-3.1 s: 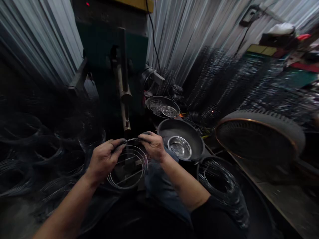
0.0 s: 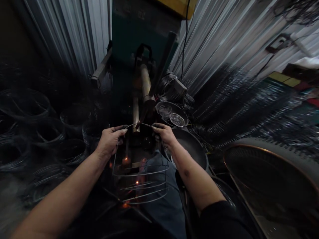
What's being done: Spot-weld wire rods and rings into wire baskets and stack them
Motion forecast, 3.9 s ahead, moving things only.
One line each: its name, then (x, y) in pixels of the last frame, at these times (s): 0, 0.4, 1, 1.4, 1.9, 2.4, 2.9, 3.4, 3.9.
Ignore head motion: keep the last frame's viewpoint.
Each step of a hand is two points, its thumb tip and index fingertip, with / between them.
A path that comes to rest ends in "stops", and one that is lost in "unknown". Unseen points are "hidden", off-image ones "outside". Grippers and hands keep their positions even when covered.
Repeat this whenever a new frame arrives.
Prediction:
wire basket with long loop handle: (140, 170) (141, 172) (139, 167) (137, 168) (131, 163) (132, 152) (131, 147) (128, 157) (127, 161)
left hand: (127, 131)/(127, 128) (128, 131)/(127, 128) (131, 129)/(129, 127) (130, 129)/(128, 126) (123, 129)/(121, 125) stops
right hand: (152, 128)/(153, 127) (153, 128)/(153, 126) (154, 127)/(156, 127) (154, 129)/(155, 128) (149, 128)/(150, 127) (148, 136)/(148, 133) (144, 143)/(146, 139) (149, 133)/(150, 131) (150, 132)/(151, 130)

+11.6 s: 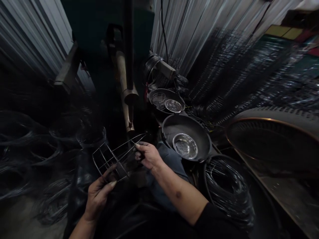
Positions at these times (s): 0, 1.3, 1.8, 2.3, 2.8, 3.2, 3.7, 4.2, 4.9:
wire basket with long loop handle: (115, 159) (129, 160) (130, 150) (126, 143) (125, 142) (123, 146) (116, 143) (114, 143) (110, 140)
short wire rod: (134, 143) (134, 156) (136, 142) (133, 131) hidden hidden hidden hidden hidden
left hand: (114, 181)/(113, 166) (132, 165)/(127, 159) (129, 150)/(127, 143) (127, 139)/(125, 137) (126, 132)/(124, 133) (127, 129)/(124, 132) unknown
right hand: (135, 145)/(138, 146) (137, 157)/(138, 156) (137, 143)/(139, 145) (134, 133)/(136, 134) (132, 126)/(135, 127) (132, 125)/(134, 126) (139, 126)/(139, 122) (138, 127)/(139, 124) (138, 124)/(135, 120)

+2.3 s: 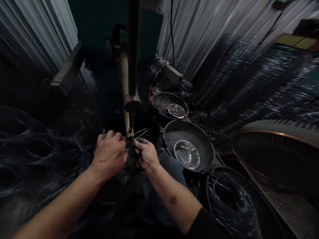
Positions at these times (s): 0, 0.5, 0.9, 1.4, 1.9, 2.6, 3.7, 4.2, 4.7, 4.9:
wire basket with long loop handle: (125, 151) (123, 150) (121, 155) (114, 151) (111, 151) (108, 147) (125, 187) (125, 179) (133, 175) (126, 166)
left hand: (125, 147)/(124, 144) (125, 140)/(122, 140) (126, 136)/(123, 139) unknown
right hand: (133, 141)/(136, 142) (132, 133)/(135, 134) (132, 132)/(135, 133) (140, 133)/(140, 128) (139, 135)/(140, 131) (138, 130)/(136, 126) (133, 178)/(133, 177) (182, 154)/(184, 153) (194, 151)/(196, 150) unknown

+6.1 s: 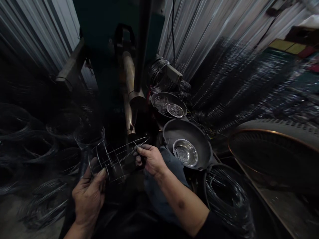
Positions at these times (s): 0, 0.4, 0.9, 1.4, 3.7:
wire basket with long loop handle: (112, 159) (110, 151) (110, 143) (107, 144) (16, 231)
short wire rod: (136, 145) (134, 135) (133, 129) hidden hidden
left hand: (106, 168)/(95, 158) (105, 155)/(94, 146) (105, 147)/(96, 141) (102, 142)/(95, 137) outside/(4, 228)
right hand: (137, 148)/(137, 150) (134, 137)/(135, 138) (133, 129)/(135, 132) (137, 130)/(139, 132) (133, 182)/(134, 181)

